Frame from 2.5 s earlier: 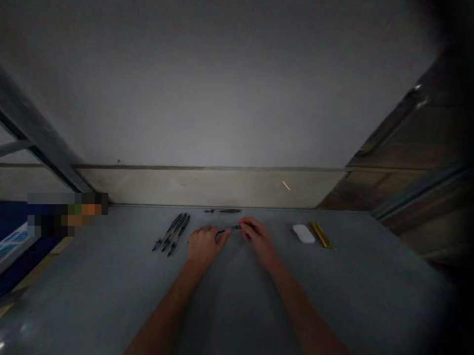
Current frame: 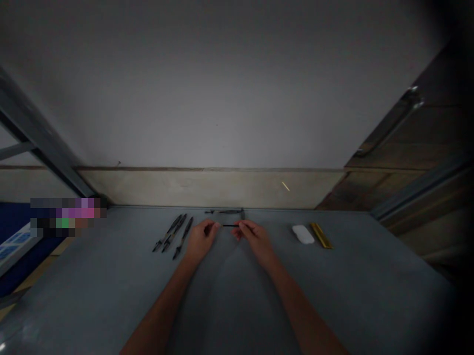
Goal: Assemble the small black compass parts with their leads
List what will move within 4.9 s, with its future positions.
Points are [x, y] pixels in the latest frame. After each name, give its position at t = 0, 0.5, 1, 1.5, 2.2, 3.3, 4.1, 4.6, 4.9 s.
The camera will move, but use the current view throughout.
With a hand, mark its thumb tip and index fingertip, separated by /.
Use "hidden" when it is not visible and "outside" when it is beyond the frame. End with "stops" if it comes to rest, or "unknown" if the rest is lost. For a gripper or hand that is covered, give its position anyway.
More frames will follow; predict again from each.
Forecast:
left hand: [218, 223]/[218, 228] [218, 225]/[217, 224] [216, 222]/[217, 230] [216, 222]/[217, 228] [213, 221]/[216, 228] [211, 219]/[208, 231] [215, 222]/[215, 231] [215, 221]/[215, 229] [212, 219]/[210, 231]
right hand: [241, 221]/[234, 225] [240, 221]/[231, 222] [239, 223]/[231, 221] [242, 221]/[242, 241] [238, 222]/[240, 236] [236, 226]/[235, 232] [240, 220]/[239, 233] [239, 221]/[239, 236] [236, 225]/[235, 231]

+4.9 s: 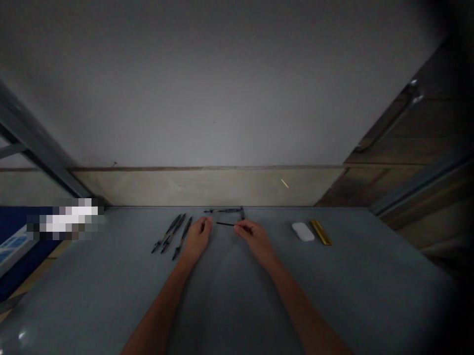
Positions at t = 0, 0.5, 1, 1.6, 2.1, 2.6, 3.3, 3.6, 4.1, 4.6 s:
black retractable pen: [203, 227] [202, 227] [203, 227] [204, 228] [202, 226] [204, 227] [213, 234] [215, 235] [218, 234] [221, 232]
left hand: [211, 218]/[209, 231] [211, 218]/[209, 231] [211, 219]/[208, 231] [213, 220]/[209, 231] [211, 218]/[210, 230] [213, 220]/[212, 231] [223, 227]/[220, 237] [222, 227]/[223, 231] [227, 231]/[223, 232] [229, 231]/[220, 237]
right hand: [235, 224]/[235, 230] [234, 226]/[234, 229] [236, 225]/[235, 227] [237, 223]/[236, 229] [236, 224]/[235, 227] [235, 223]/[234, 226] [246, 216]/[242, 225] [246, 216]/[243, 225] [230, 229]/[229, 236] [233, 226]/[230, 240]

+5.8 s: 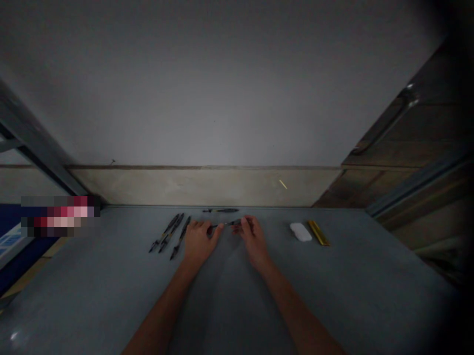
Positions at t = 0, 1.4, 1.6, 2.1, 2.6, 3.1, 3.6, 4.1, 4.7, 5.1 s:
black retractable pen: [214, 228] [217, 228] [222, 230] [222, 229] [224, 230] [222, 231] [224, 229] [223, 235] [227, 231] [215, 225]
left hand: [221, 225]/[213, 233] [223, 228]/[214, 234] [224, 231]/[219, 235] [224, 231]/[222, 232] [225, 232]/[223, 231] [227, 234]/[223, 229] [223, 231]/[222, 231] [229, 236]/[227, 232] [226, 232]/[224, 232] [216, 219]/[215, 223]
right hand: [242, 217]/[242, 218] [237, 220]/[237, 221] [232, 223]/[232, 224] [228, 225]/[227, 227] [229, 225]/[230, 229] [229, 227]/[227, 228] [229, 228]/[227, 227] [229, 227]/[232, 237] [235, 222]/[233, 237] [223, 233]/[221, 225]

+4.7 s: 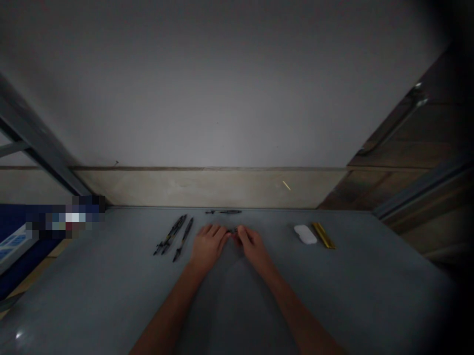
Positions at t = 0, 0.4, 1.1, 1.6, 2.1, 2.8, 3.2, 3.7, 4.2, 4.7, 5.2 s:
black retractable pen: [230, 233] [218, 227] [246, 236] stops
left hand: [229, 234]/[227, 234] [219, 221]/[218, 225] [241, 242]/[241, 250] [233, 230]/[240, 246] [239, 242]/[241, 248] [231, 229]/[240, 243] [229, 227]/[240, 241] [230, 228]/[241, 242] [229, 228]/[239, 241] [231, 229]/[240, 242] [233, 232]/[240, 241]
right hand: [238, 224]/[236, 239] [227, 235]/[224, 227] [262, 214]/[252, 229] [261, 215]/[256, 229] [258, 216]/[255, 225] stops

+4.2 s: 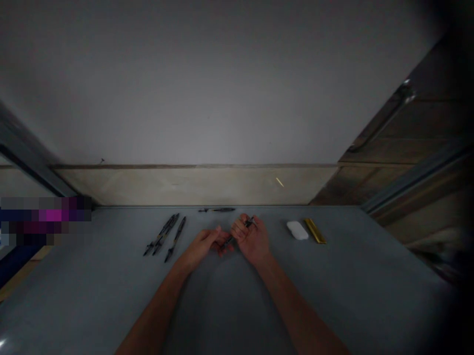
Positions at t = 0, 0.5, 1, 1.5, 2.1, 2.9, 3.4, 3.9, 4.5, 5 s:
black retractable pen: [236, 233] [235, 233] [237, 232] [236, 233] [236, 232] [236, 232] [236, 235] [234, 233] [206, 220] [204, 224]
left hand: [222, 226]/[232, 239] [223, 227]/[234, 240] [225, 230]/[233, 239] [226, 231]/[234, 240] [226, 232]/[232, 245] [232, 243]/[233, 247] [233, 246]/[234, 246] [231, 242]/[234, 244] [201, 214]/[207, 215] [200, 214]/[206, 218]
right hand: [251, 214]/[248, 222] [249, 215]/[248, 222] [251, 212]/[249, 221] [251, 213]/[248, 220] [251, 213]/[248, 221] [248, 213]/[249, 224] [249, 215]/[251, 227] [248, 210]/[244, 215] [229, 220]/[224, 229] [213, 238]/[215, 247]

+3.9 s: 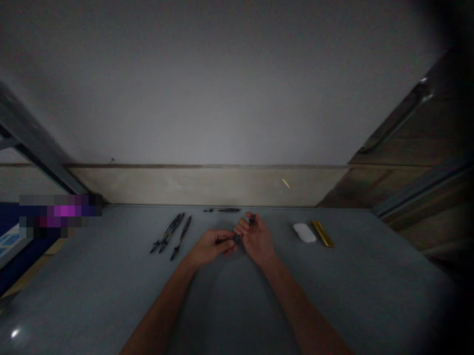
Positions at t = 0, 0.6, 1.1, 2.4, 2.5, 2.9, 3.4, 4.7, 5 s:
black retractable pen: [239, 234] [212, 219] [210, 224] [189, 238] [189, 238] [190, 240] stops
black retractable pen: [222, 210] [222, 210] [222, 210] [222, 210] [222, 210] [222, 210] [223, 210] [243, 232] [250, 235]
left hand: [237, 242]/[239, 244] [207, 214]/[213, 215] [206, 214]/[212, 218] [201, 228]/[205, 216] [202, 228]/[206, 217] [201, 228]/[206, 215] [229, 222]/[233, 206] [247, 234]/[243, 231] [254, 239]/[246, 235]
right hand: [254, 211]/[250, 216] [235, 221]/[229, 230] [218, 238]/[220, 248] [231, 224]/[228, 237] [231, 224]/[228, 237] [231, 224]/[228, 237] [232, 222]/[228, 235] [253, 233]/[250, 238] [256, 239]/[249, 240]

